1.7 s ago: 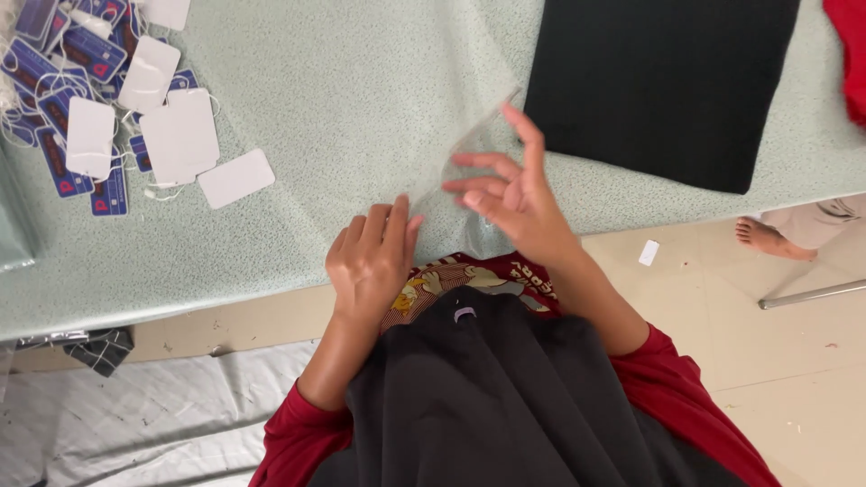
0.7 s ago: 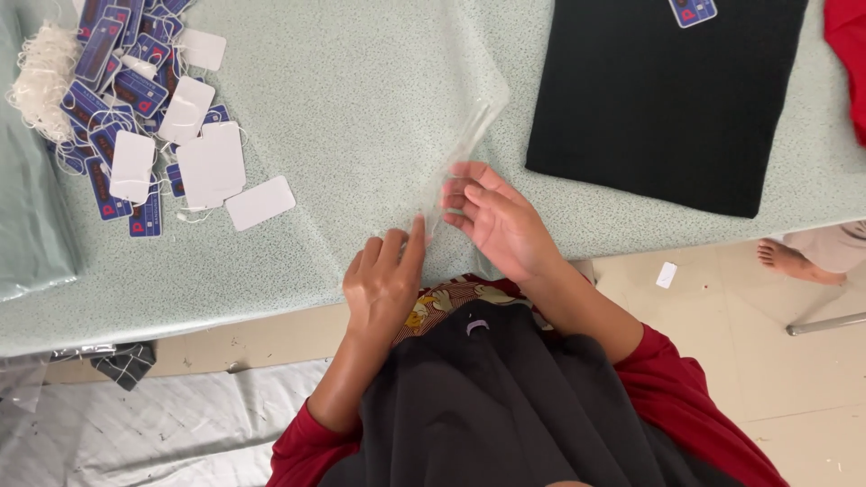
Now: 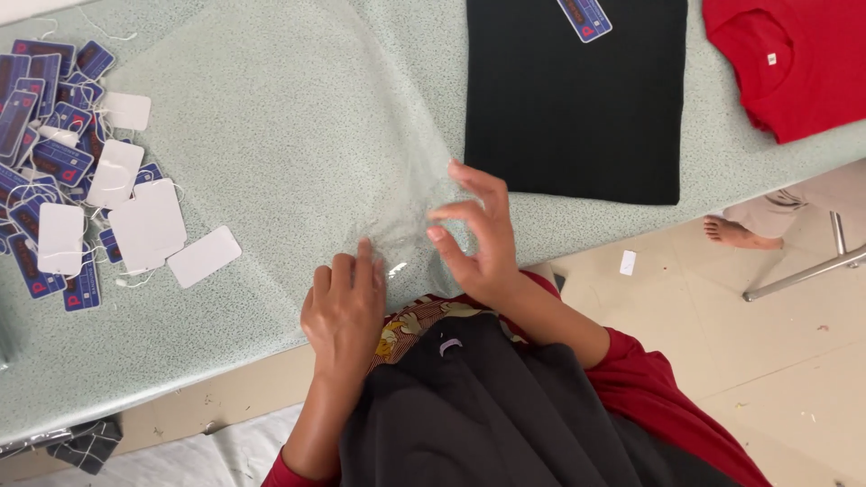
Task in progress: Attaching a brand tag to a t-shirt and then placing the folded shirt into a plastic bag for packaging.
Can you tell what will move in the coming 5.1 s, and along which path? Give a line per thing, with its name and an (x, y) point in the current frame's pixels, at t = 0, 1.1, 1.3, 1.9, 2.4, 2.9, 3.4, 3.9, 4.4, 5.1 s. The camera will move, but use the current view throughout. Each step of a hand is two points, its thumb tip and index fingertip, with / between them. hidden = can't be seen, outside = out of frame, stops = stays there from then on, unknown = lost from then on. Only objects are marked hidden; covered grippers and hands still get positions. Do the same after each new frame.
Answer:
clear plastic bag: (273, 149) (336, 120) (349, 114) (341, 150) (315, 127) (314, 128) (329, 122) (354, 117) (363, 120) (340, 130)
folded black t-shirt: (575, 84) (593, 55) (603, 38) (558, 67) (528, 45) (520, 52) (514, 46) (524, 51) (516, 46) (486, 56)
blue brand tag with white string: (585, 15) (585, 15) outside (560, 18) (538, 3) (537, 3) (546, 4) outside outside (539, 7)
left hand: (373, 258)/(365, 245) (414, 182)/(418, 218) (465, 150)/(465, 173) (470, 79)/(468, 104) (445, 44)/(430, 82) (430, 37)/(416, 86) (495, 69)/(473, 91) (477, 207)/(487, 157) (473, 184)/(482, 194) (474, 98)/(457, 52)
right hand: (435, 223)/(442, 218) (535, 149)/(538, 147) (610, 84)/(606, 101) (523, 40)/(539, 17) (491, 60)/(497, 40) (438, 96)/(440, 47) (436, 117)/(425, 64) (497, 154)/(463, 120) (498, 141)/(461, 130) (448, 158)/(428, 151)

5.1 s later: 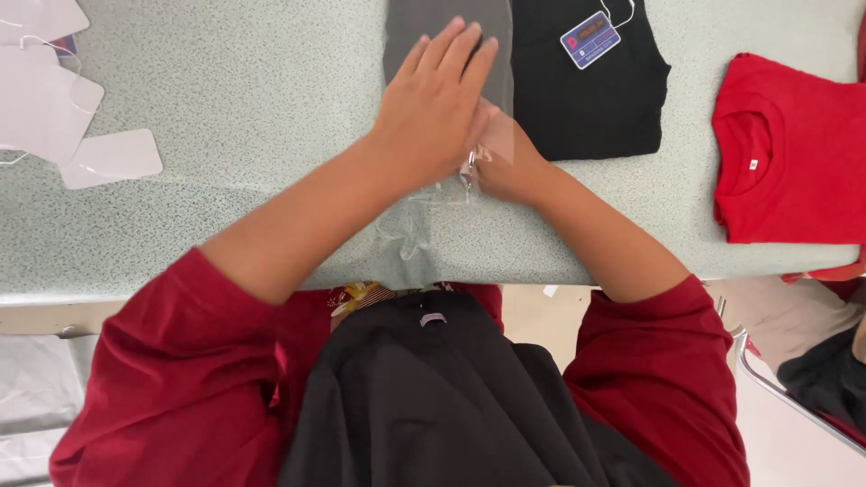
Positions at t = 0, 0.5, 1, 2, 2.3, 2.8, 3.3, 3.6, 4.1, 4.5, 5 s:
clear plastic bag: (332, 81) (329, 78) (313, 50) (299, 21) (289, 28) (284, 23) (332, 14) (320, 28) (326, 31) (294, 3) (345, 30)
folded black t-shirt: (521, 68) (517, 79) (501, 68) (479, 61) (436, 60) (402, 55) (436, 92) (439, 100) (428, 102) (330, 84) (371, 104)
blue brand tag with white string: (590, 39) (573, 52) (558, 54) (533, 63) (527, 59) (508, 58) (559, 105) (544, 110) (532, 108) (512, 110) (484, 111)
left hand: (492, 108)/(492, 50) (525, 128)/(519, 41) outside outside (515, 90)/(480, 10) (450, 84)/(442, 5) (521, 148)/(557, 78) (519, 135)/(525, 76) (519, 107)/(519, 51) (523, 84)/(516, 30) (546, 192)/(569, 169)
right hand: (441, 157)/(422, 141) (423, 158)/(396, 143) (391, 167)/(354, 133) (339, 132)/(318, 99) (379, 91)/(338, 20) (360, 61)/outside (397, 74)/outside (393, 121)/(368, 38) (386, 77)/(349, 45) (302, 89)/(260, 69) (330, 79)/(299, 36)

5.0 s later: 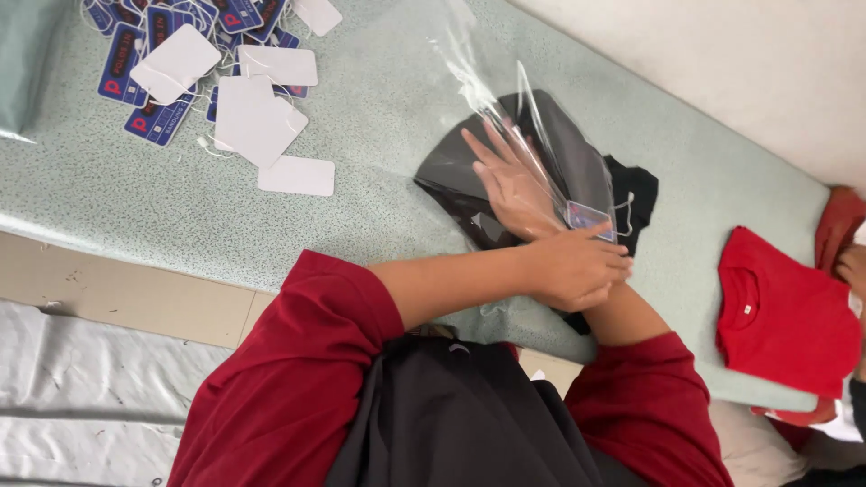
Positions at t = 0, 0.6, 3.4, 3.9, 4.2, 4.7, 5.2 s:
clear plastic bag: (480, 135) (573, 217) (548, 232) (525, 229) (544, 238) (546, 224) (572, 226)
folded black t-shirt: (539, 200) (616, 295) (588, 271) stops
blue brand tag with white string: (589, 222) hidden (623, 355) (598, 359) (623, 345) (636, 337) (635, 342)
left hand: (611, 291)/(626, 278) (563, 343)/(632, 343) (608, 336)/(635, 333) (577, 366)/(618, 339) (618, 344)/(629, 334) (595, 317)/(639, 313) (669, 350)/(678, 358)
right hand: (476, 168)/(462, 134) (574, 241)/(575, 212) (684, 383)/(651, 361) (626, 375)/(611, 346) unknown

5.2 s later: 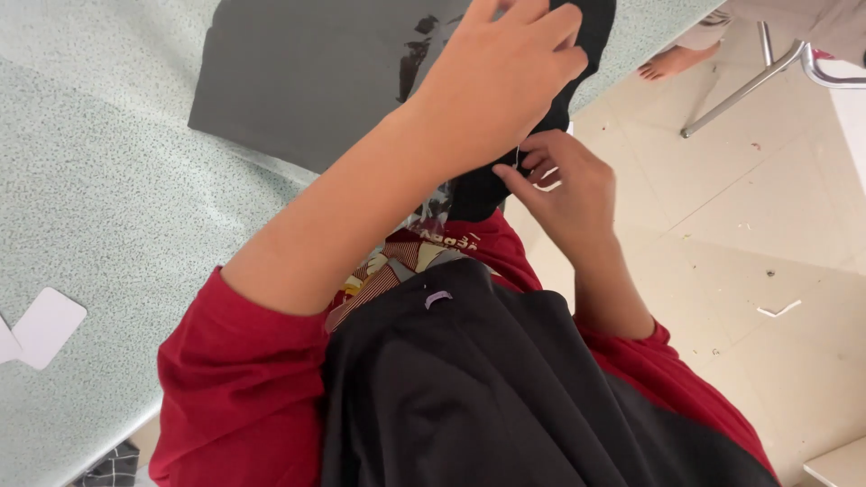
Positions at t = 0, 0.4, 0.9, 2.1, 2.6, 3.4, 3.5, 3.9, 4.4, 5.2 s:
clear plastic bag: (284, 68) (284, 68) (284, 68) (284, 68) (284, 68) (284, 68) (284, 68) (305, 47) (283, 63) (262, 31)
folded black t-shirt: (392, 78) (392, 78) (392, 78) (392, 78) (392, 78) (392, 78) (392, 78) (392, 78) (357, 80) (255, 59)
blue brand tag with white string: (493, 106) (499, 110) (505, 115) (506, 113) (504, 113) (507, 104) (506, 103) (504, 104) (440, 97) (343, 88)
left hand: (539, 70)/(558, 69) (551, 75)/(534, 61) (560, 47)/(561, 56) (571, 59)/(570, 65) (569, 52)/(574, 55) (514, 88)/(492, 43) (487, 140)/(472, 74) (457, 93)/(468, 105) (481, 77)/(480, 68) (468, 91)/(495, 51)
right hand: (499, 167)/(521, 150) (534, 160)/(531, 150) (599, 70)/(584, 63) (581, 63)/(593, 62) (585, 58)/(590, 57) (582, 63)/(578, 56) (589, 62)/(584, 46) (581, 113)/(570, 90) (408, 132)/(360, 102) (304, 99)/(251, 51)

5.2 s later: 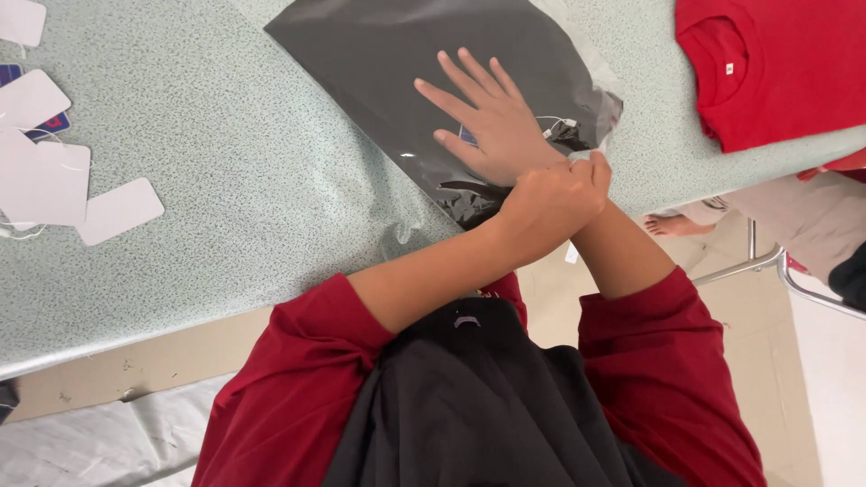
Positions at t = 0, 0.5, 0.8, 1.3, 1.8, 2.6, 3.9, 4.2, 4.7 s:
clear plastic bag: (426, 74) (416, 57) (418, 59) (440, 69) (432, 64) (436, 75) (436, 87) stops
folded black t-shirt: (447, 88) (417, 61) (420, 62) (433, 66) stops
blue brand tag with white string: (471, 135) (446, 94) (477, 90) (477, 90) (479, 92) (455, 73) (444, 71) stops
left hand: (555, 177)/(590, 156) (560, 172)/(600, 154) (588, 221)/(594, 185) (488, 234)/(498, 236) (486, 230)/(499, 233) (508, 117)/(524, 98) (527, 93)/(514, 91) (514, 83)/(510, 93) (510, 85)/(515, 95)
right hand: (438, 131)/(419, 83) (410, 94)/(386, 45) (471, 104)/(485, 33) (561, 125)/(566, 81) (534, 94)/(532, 88) (528, 103)/(539, 97) (534, 88)/(539, 90) stops

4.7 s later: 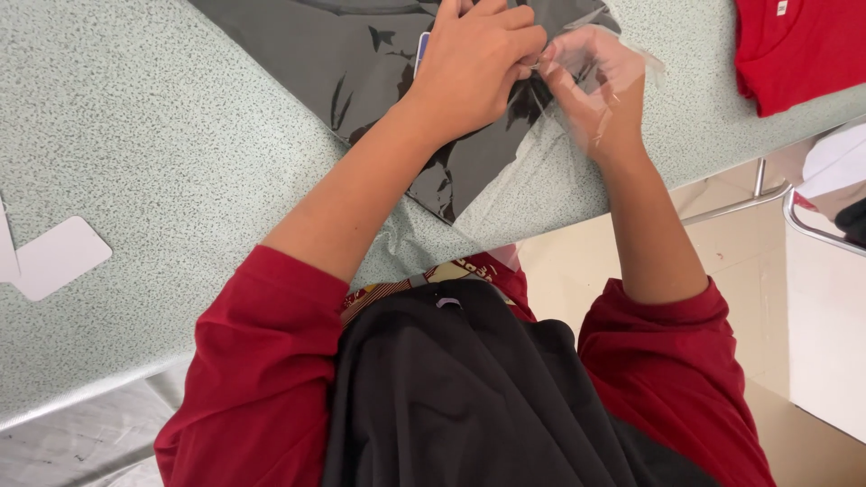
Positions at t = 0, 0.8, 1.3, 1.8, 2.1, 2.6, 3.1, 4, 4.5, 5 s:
clear plastic bag: (413, 61) (411, 53) (452, 79) (450, 72) (443, 67) stops
folded black t-shirt: (409, 65) (409, 65) (449, 78) (434, 70) stops
blue brand tag with white string: (425, 51) (483, 95) (486, 84) (495, 84) (492, 82) (490, 82) (490, 91) (499, 104) stops
left hand: (508, 52)/(515, 67) (513, 62)/(505, 70) (578, 179)/(583, 172) (552, 118)/(573, 138) (550, 118)/(572, 136) (541, 125)/(573, 145) (530, 134)/(573, 146) (582, 149)/(574, 162) (590, 130)/(581, 146) (590, 135)/(587, 139)
right hand: (543, 57)/(545, 64) (562, 95)/(549, 89) (597, 143)/(594, 139) (595, 142)/(597, 146) (596, 151)/(590, 150) (585, 146)/(584, 145) (590, 146)/(585, 144) (585, 147)/(576, 142) (591, 137)/(591, 138) (592, 136)/(593, 134)

